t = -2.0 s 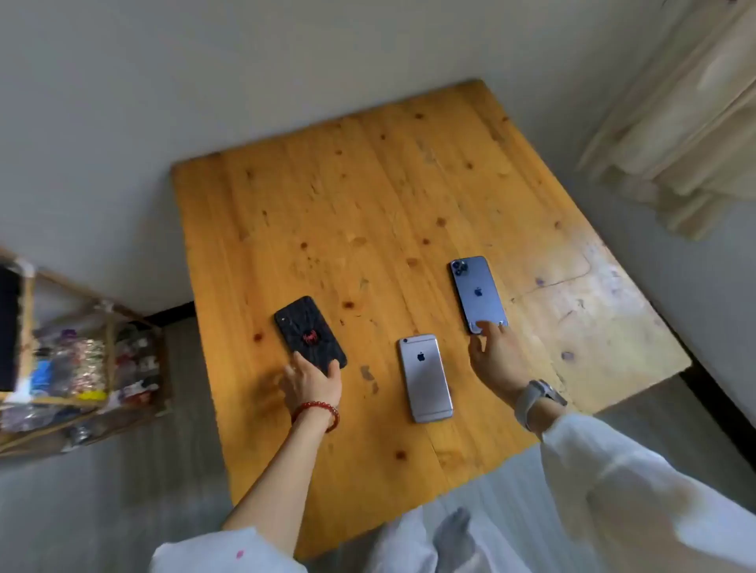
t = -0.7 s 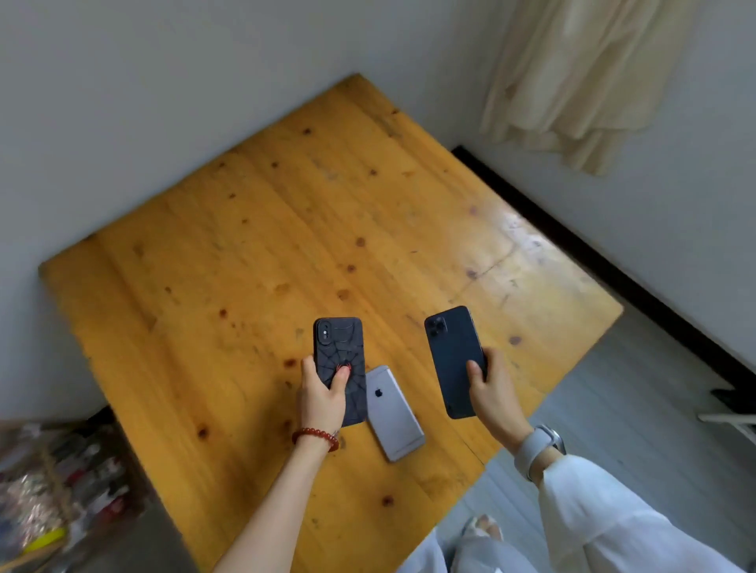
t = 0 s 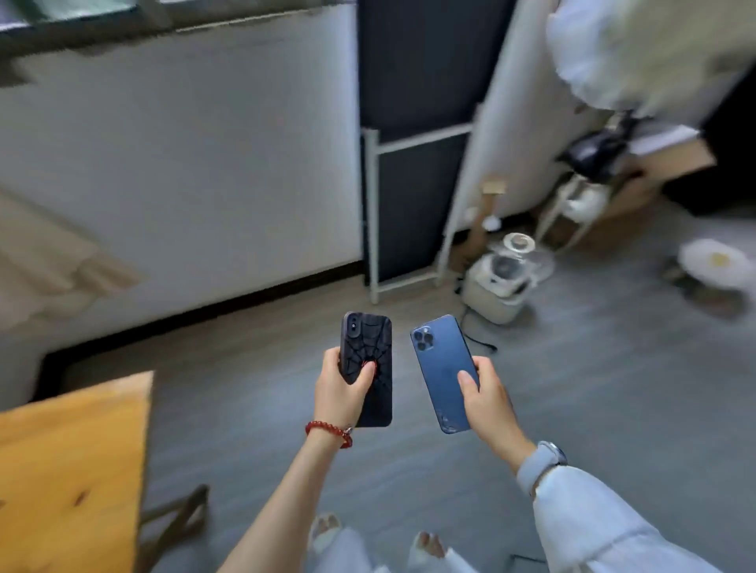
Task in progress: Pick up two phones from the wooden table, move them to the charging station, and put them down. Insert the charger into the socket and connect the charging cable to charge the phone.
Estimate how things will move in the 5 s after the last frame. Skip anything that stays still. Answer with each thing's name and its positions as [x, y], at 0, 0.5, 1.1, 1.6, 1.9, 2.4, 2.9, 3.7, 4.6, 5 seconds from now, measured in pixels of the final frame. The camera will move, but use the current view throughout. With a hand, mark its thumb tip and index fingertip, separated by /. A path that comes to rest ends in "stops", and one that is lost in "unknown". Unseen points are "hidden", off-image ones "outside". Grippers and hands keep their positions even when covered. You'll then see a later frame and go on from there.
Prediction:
black phone with spider case: [367, 367] [675, 283] outside outside outside outside outside outside stops
blue phone: [446, 373] outside outside outside outside outside outside outside outside outside
left hand: [372, 361]/[357, 354] [669, 286]/[655, 275] outside outside outside outside outside outside outside outside
right hand: [462, 370]/[460, 365] outside outside outside outside outside outside outside outside outside

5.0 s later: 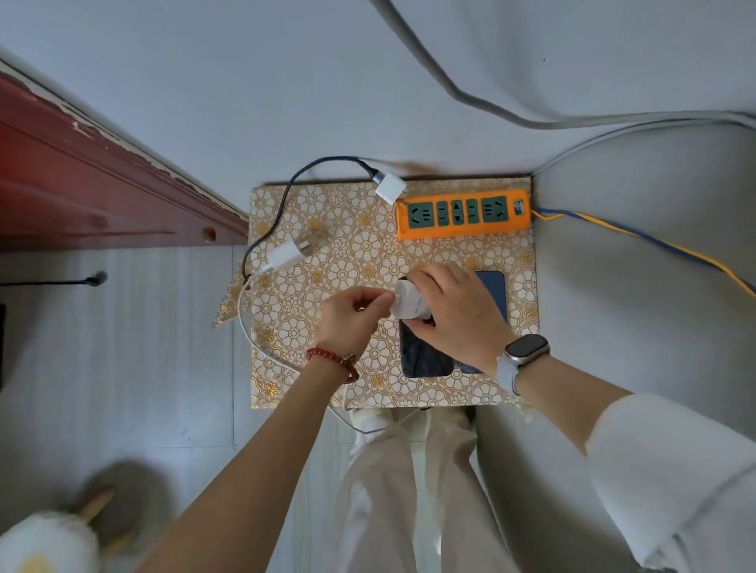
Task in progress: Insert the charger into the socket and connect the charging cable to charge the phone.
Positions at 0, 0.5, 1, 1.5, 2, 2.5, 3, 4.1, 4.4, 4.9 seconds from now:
white charger plug: [410, 300] [503, 218] [505, 203] [494, 206] stops
white charging cable: [347, 396] [412, 256] [427, 196] [416, 190] [417, 186] [386, 335] [389, 376] [423, 503] [451, 524] [373, 354]
left hand: [388, 292]/[393, 299] [393, 271]/[401, 275] [411, 195]/[413, 201] [398, 191]/[404, 199] [402, 192]/[406, 201] [389, 359]/[388, 363] [339, 334]/[361, 339] [348, 484]/[361, 481] [371, 477]/[353, 494] [458, 356]/[462, 331]
right hand: [410, 320]/[415, 282] [502, 239]/[506, 203] [506, 222]/[500, 187] [488, 225]/[487, 191] [481, 215]/[482, 187] [501, 294]/[501, 269] [424, 477]/[411, 484] [537, 421]/[539, 419] [536, 422]/[512, 405] [523, 340]/[506, 343]

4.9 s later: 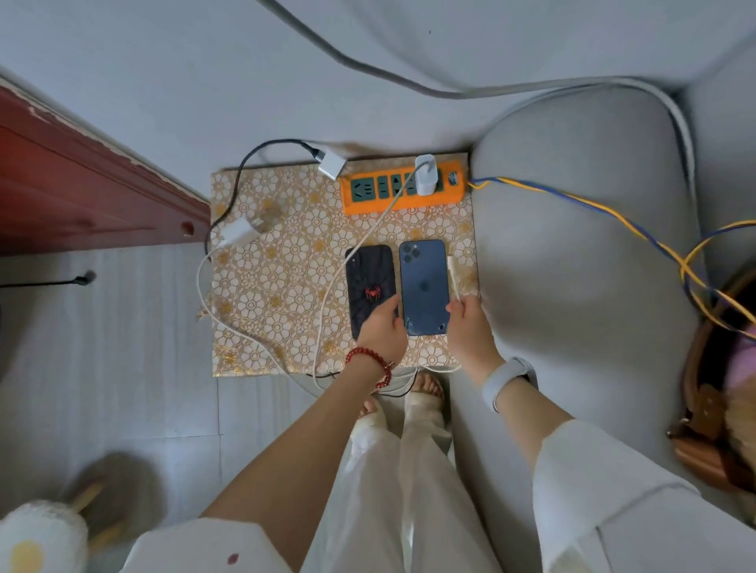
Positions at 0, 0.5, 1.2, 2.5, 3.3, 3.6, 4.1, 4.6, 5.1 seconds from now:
blue phone: [425, 287] [429, 295] [418, 300] [432, 312] [446, 290] stops
white charger plug: [237, 232] [237, 232] [237, 232] [237, 232] [237, 232] [237, 232] [237, 232] [293, 249] [346, 224]
white charging cable: [321, 319] [324, 324] [324, 345] [326, 327] [326, 327] [417, 241] [495, 320] stops
white charging cable: [236, 333] [236, 333] [236, 333] [236, 333] [236, 333] [236, 333] [236, 333] [254, 341] [273, 320]
left hand: [396, 315]/[404, 294] [415, 299]/[408, 291] [401, 315]/[407, 306] [414, 322]/[420, 310] [408, 315]/[407, 329] [293, 306]/[294, 301] [226, 277]/[199, 235] [247, 244]/[260, 247] [291, 231]/[301, 233]
right hand: [457, 298]/[445, 303] [464, 302]/[452, 309] [468, 349]/[458, 371] [481, 349]/[469, 343] [431, 279]/[428, 266] [409, 249]/[398, 243] [437, 263]/[442, 197] [321, 263]/[314, 220] [343, 245]/[341, 220]

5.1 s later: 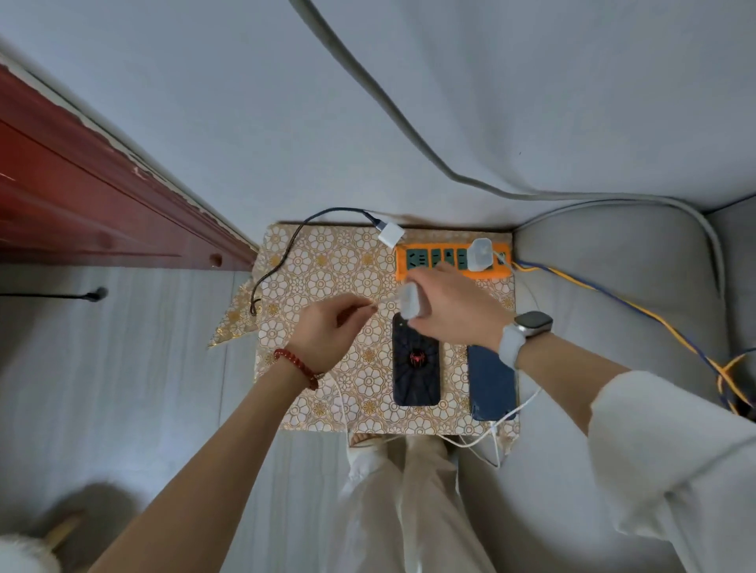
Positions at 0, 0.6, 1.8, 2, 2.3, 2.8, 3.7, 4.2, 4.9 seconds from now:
white charger plug: [412, 300] [465, 250] [454, 254] stops
white charging cable: [339, 390] [382, 367] [381, 354] [386, 357] [390, 318] [405, 376] [349, 471] [392, 477] [407, 474]
left hand: [367, 307]/[375, 308] [385, 247]/[391, 249] [379, 240]/[385, 244] [384, 250]/[389, 254] [392, 335]/[394, 336] [360, 312]/[372, 306] [246, 387]/[270, 380] [383, 468]/[388, 449] [397, 486]/[387, 480]
right hand: [409, 321]/[408, 296] [459, 267]/[459, 234] [453, 255]/[451, 243] [457, 253]/[455, 236] [484, 302]/[470, 281] [418, 446]/[406, 459] [430, 487]/[432, 501] [399, 482]/[421, 523] [424, 468]/[414, 475]

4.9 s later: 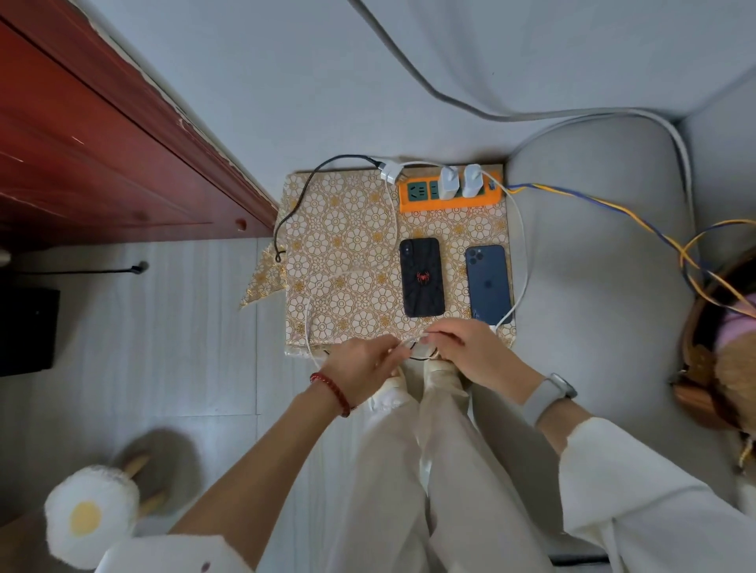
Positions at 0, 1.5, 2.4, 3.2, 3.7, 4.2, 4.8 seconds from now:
black phone with spider case: [422, 276] [422, 276] [422, 276] [424, 286] [389, 270] [382, 256] [391, 263]
white charging cable: [413, 343] [417, 312] [411, 360] [429, 339] [425, 381] [414, 362] [424, 373]
left hand: [405, 347]/[398, 351] [355, 317]/[364, 315] [386, 311]/[383, 294] [421, 287]/[419, 287] [380, 271]/[385, 275] [372, 259]/[379, 262] [384, 272]/[384, 273]
right hand: [426, 334]/[419, 343] [497, 307]/[500, 307] [469, 287]/[462, 289] [457, 293]/[448, 291] [434, 316]/[420, 326] [413, 300]/[413, 320] [419, 306]/[423, 330]

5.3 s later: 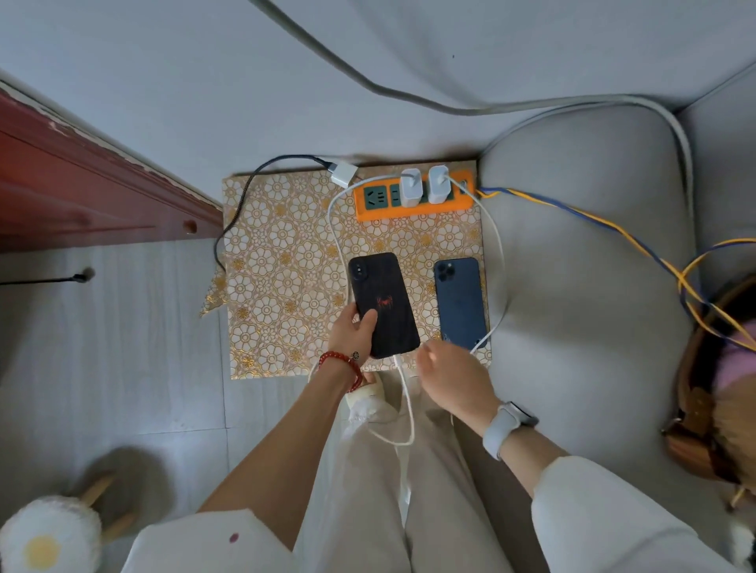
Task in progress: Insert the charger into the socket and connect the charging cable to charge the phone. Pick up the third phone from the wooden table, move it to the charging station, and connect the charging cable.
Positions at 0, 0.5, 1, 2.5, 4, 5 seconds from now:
black phone with spider case: [384, 304] [419, 307] [413, 302] hidden hidden hidden
blue phone: [461, 302] [463, 300] [468, 280] hidden hidden hidden
left hand: [373, 309]/[374, 303] [405, 325]/[388, 306] [343, 280]/[333, 269] unknown
right hand: [421, 346]/[425, 368] [483, 332]/[469, 307] [423, 303]/[413, 287] unknown

